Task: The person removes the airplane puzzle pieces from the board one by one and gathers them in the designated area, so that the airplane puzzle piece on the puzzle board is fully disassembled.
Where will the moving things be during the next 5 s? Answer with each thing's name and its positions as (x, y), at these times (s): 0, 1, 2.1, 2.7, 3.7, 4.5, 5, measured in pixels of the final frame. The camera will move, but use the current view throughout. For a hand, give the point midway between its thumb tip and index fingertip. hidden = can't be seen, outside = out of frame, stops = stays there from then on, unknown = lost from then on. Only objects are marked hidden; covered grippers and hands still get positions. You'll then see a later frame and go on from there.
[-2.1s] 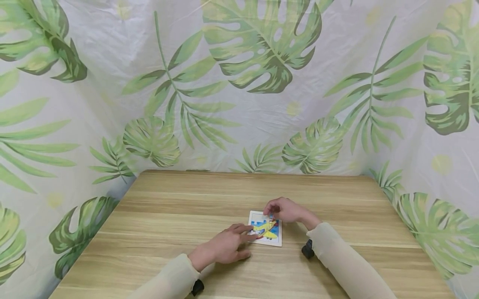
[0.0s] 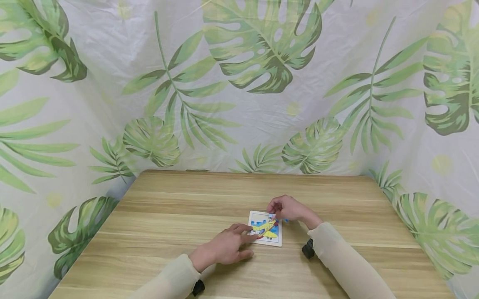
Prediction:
blue puzzle piece with red and yellow patch: (272, 218) (273, 218) (275, 216) (285, 212) (304, 209) (313, 212) (313, 214)
right hand: (264, 214) (262, 213) (267, 210) (275, 205) (294, 203) (302, 207) (303, 208)

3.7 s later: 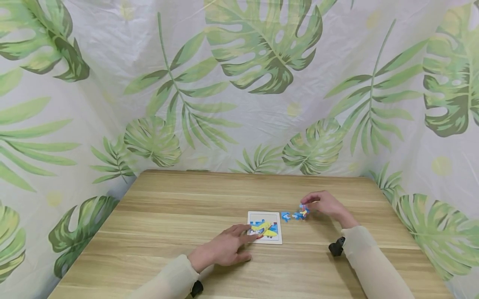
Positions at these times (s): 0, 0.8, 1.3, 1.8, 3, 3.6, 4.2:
blue puzzle piece with red and yellow patch: (304, 209) (313, 213) stops
right hand: (294, 204) (302, 208) (303, 209) (298, 206) (278, 209) (267, 212) (258, 214)

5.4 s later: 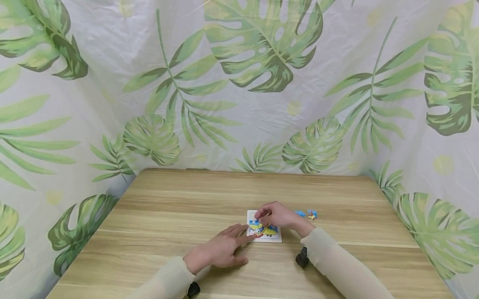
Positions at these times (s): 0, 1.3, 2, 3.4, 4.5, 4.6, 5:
blue puzzle piece with yellow edge: (254, 223) (255, 224) (255, 223) (255, 222) (269, 220) (272, 220) (277, 220)
right hand: (249, 218) (249, 219) (248, 218) (247, 218) (262, 216) (264, 216) (269, 216)

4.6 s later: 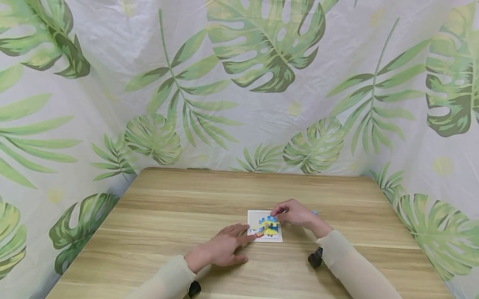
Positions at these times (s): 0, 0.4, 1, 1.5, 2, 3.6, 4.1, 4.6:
blue puzzle piece with yellow edge: (272, 220) (278, 220) (286, 224) (288, 226) stops
right hand: (265, 216) (270, 216) (278, 219) (280, 221) (281, 221) (268, 215) (261, 216) (257, 217)

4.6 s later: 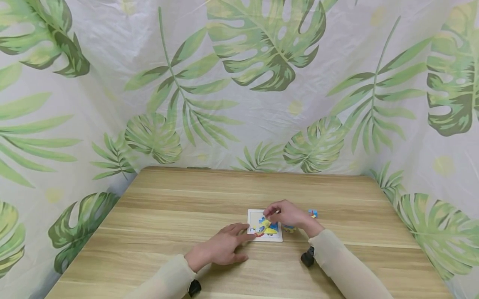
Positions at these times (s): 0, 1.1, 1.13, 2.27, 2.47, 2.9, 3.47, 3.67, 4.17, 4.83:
yellow and blue puzzle piece: (264, 223) (264, 223) (264, 223) (265, 222) (265, 222) (265, 222) (266, 221) (266, 220) (272, 220) (282, 220)
right hand: (257, 216) (255, 217) (255, 217) (256, 216) (256, 216) (257, 217) (257, 216) (258, 216) (263, 215) (274, 215)

